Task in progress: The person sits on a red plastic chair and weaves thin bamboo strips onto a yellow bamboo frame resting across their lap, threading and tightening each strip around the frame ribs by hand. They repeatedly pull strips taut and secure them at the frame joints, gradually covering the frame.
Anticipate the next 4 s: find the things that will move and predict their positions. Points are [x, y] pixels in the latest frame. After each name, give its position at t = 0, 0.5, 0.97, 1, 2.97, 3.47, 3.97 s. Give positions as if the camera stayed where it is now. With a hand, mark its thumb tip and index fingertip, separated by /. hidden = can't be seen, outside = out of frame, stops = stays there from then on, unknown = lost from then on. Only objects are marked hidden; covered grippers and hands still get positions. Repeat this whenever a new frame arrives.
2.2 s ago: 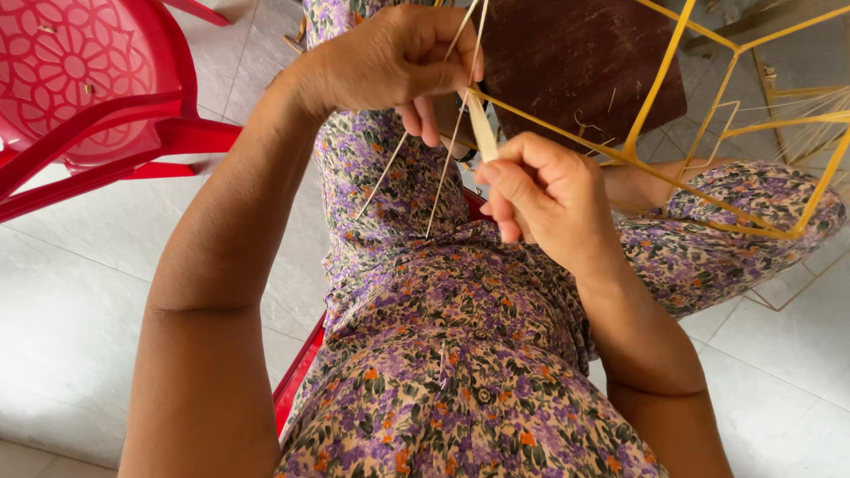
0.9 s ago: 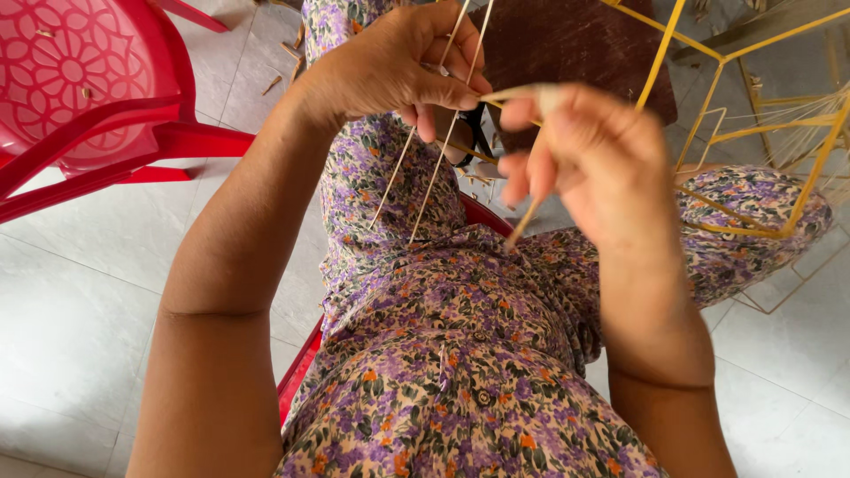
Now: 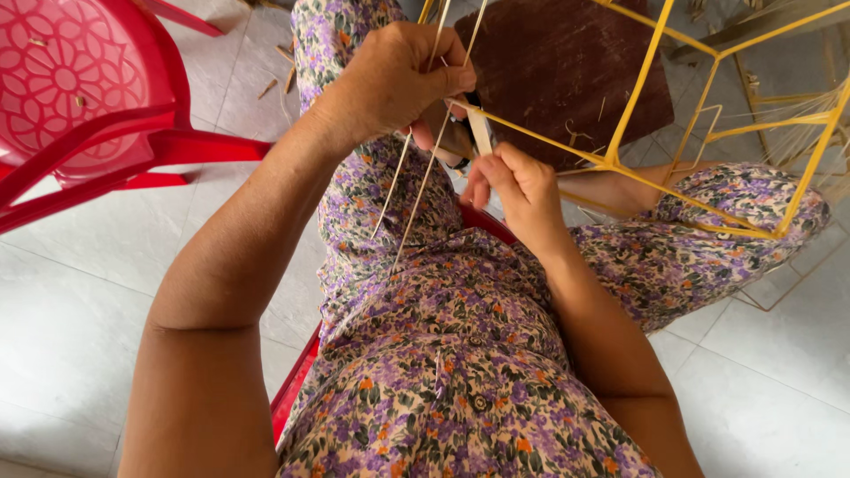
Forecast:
yellow bamboo frame: [644, 73] [648, 68] [600, 122] [587, 151] [585, 72] [594, 80] [591, 74]
flat bamboo binding strip: [481, 133] [508, 154] [511, 47] [508, 50] outside outside outside
thin bamboo stick: [404, 149] [389, 186] [391, 166] [392, 162] outside outside outside
thin bamboo stick: [433, 157] [424, 170] [418, 178] [419, 167] outside outside outside
left hand: [468, 76]/[463, 86] [468, 71]/[462, 48] [476, 98]/[466, 109] [470, 96]/[461, 107] [427, 75]/[423, 78] stops
right hand: [486, 146]/[477, 167] [530, 178]/[503, 194] unknown

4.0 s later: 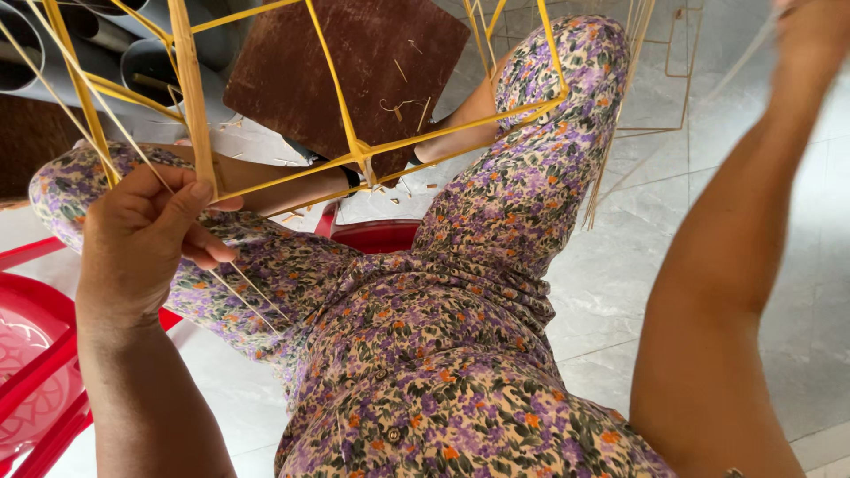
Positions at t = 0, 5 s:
yellow bamboo frame: [335, 77] [422, 118]
flat bamboo binding strip: [190, 80] [249, 135]
thin bamboo stick: [66, 113] [253, 266]
thin bamboo stick: [113, 117] [270, 258]
thin bamboo stick: [750, 50] [278, 235]
left hand: [199, 183]/[207, 186] [243, 150]/[239, 146]
right hand: outside [272, 80]/[263, 94]

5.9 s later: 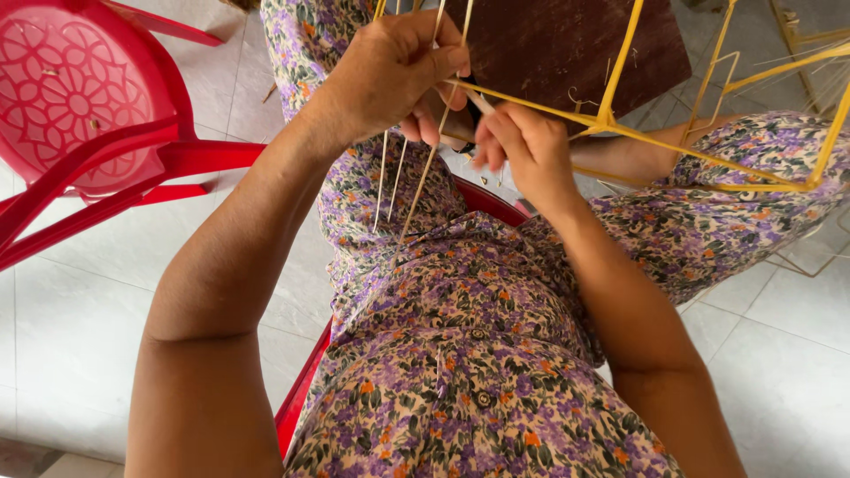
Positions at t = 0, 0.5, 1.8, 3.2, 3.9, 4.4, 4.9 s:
yellow bamboo frame: [624, 56] [709, 86] [629, 32] [591, 71] [560, 24] [546, 24] [528, 40]
flat bamboo binding strip: [483, 106] [515, 14] [505, 18] [501, 8] outside outside outside
thin bamboo stick: [385, 153] [385, 151] [386, 156] [376, 3] outside outside outside
thin bamboo stick: [401, 159] [400, 157] [423, 155] [407, 2] outside outside outside
thin bamboo stick: [433, 153] [442, 150] [445, 144] outside outside outside [361, 8]
left hand: [455, 49]/[454, 63] [468, 60]/[452, 67] [478, 66]/[457, 59] [453, 76]/[449, 83] [426, 64]/[422, 72] [413, 68]/[409, 75] [397, 85]/[396, 86]
right hand: [493, 114]/[483, 137] [630, 21]/[556, 29] [592, 65]/[529, 87] [735, 129]/[696, 104] [822, 258]/[808, 250] unknown

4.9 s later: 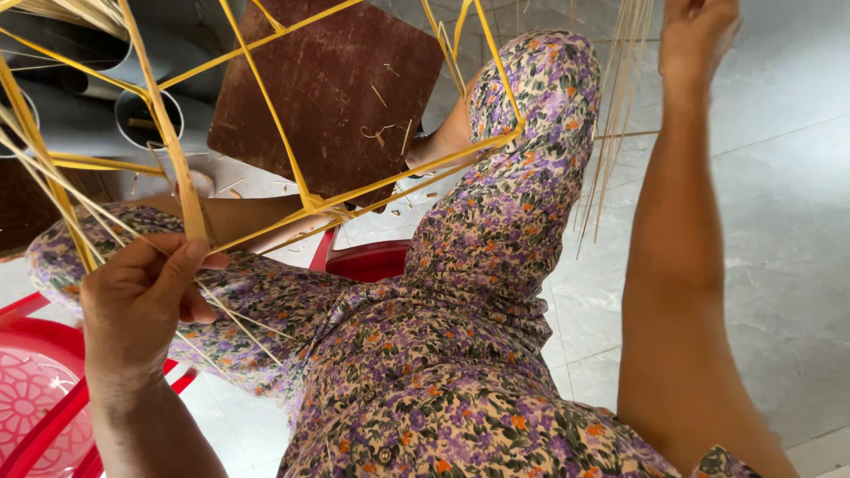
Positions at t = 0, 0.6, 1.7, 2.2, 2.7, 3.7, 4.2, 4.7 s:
yellow bamboo frame: [279, 126] [275, 127] [277, 112] [284, 114] [286, 109] [351, 109] [361, 132] [367, 132]
flat bamboo binding strip: [166, 126] [162, 132] [169, 121] [176, 122] [177, 122] [259, 153] [261, 152] [273, 151]
thin bamboo stick: [66, 219] [72, 226] [64, 201] [69, 195] [70, 193] hidden hidden hidden
thin bamboo stick: [90, 210] [92, 213] [87, 197] [93, 193] [94, 192] [282, 279] [281, 278] [285, 273]
thin bamboo stick: [113, 219] [117, 224] [112, 204] [121, 200] [121, 193] [289, 274] [292, 271] [296, 264]
thin bamboo stick: hidden [678, 38] [658, 36] [657, 52] [660, 50] hidden [293, 209] [299, 246]
left hand: [196, 244]/[202, 241] [190, 240]/[198, 239] [197, 232]/[205, 233] [201, 229]/[210, 232] [202, 227]/[212, 230] [256, 172]/[267, 178] [258, 169]/[268, 170] [262, 154]/[296, 177]

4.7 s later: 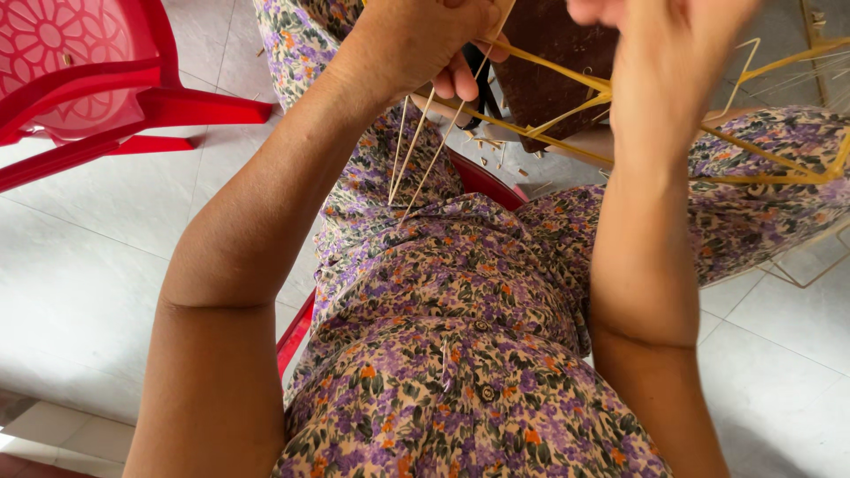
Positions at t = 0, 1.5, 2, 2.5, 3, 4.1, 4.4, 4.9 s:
yellow bamboo frame: [598, 73] outside [632, 28] [663, 8] [592, 62] outside stops
flat bamboo binding strip: [502, 13] outside [497, 62] [594, 89] outside outside stops
thin bamboo stick: hidden hidden hidden [401, 138] outside outside outside outside
thin bamboo stick: [401, 133] [397, 135] [394, 139] [387, 130] [379, 120] outside outside outside
thin bamboo stick: [417, 133] [413, 133] [411, 136] [429, 111] [402, 136] outside outside outside
thin bamboo stick: [456, 119] [456, 126] [448, 135] [473, 101] [444, 141] outside outside outside
left hand: [495, 7]/[489, 56] [499, 26]/[475, 39] [501, 24]/[476, 56] outside [504, 47]/[499, 54] [443, 23]/[437, 42] stops
right hand: outside [627, 52]/[566, 33] [504, 67]/[503, 50] [609, 91]/[561, 101] outside [778, 210]/[774, 218] [784, 223]/[779, 229] [755, 221]/[747, 222]

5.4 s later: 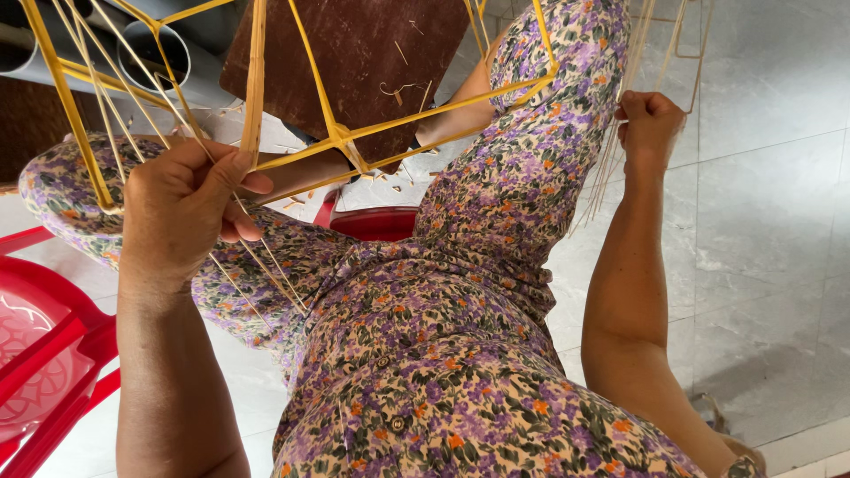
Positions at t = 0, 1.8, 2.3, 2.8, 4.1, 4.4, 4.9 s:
yellow bamboo frame: [315, 69] [356, 63] [374, 90] [350, 104] [347, 44] [352, 57] [350, 61]
flat bamboo binding strip: [255, 77] [282, 90] hidden hidden [311, 78] [299, 81] [374, 125]
thin bamboo stick: [106, 117] [251, 260] [264, 263] [263, 268] [170, 177] [173, 195] [167, 168]
thin bamboo stick: [122, 122] [281, 231] [292, 225] [290, 228] [277, 228] [285, 237] [280, 221]
thin bamboo stick: [147, 117] [291, 225] [302, 218] [299, 222] [290, 221] [291, 226] [288, 217]
thin bamboo stick: [173, 109] hidden hidden hidden [282, 187] hidden hidden
thin bamboo stick: [635, 73] hidden [321, 192] [317, 200] [321, 208] [320, 207] [313, 192]
left hand: [241, 150]/[250, 162] [277, 109]/[278, 117] [286, 106]/[315, 126] [281, 99]/[304, 105] [305, 117]/[292, 118] [285, 107]/[287, 123] [262, 110]/[273, 100]

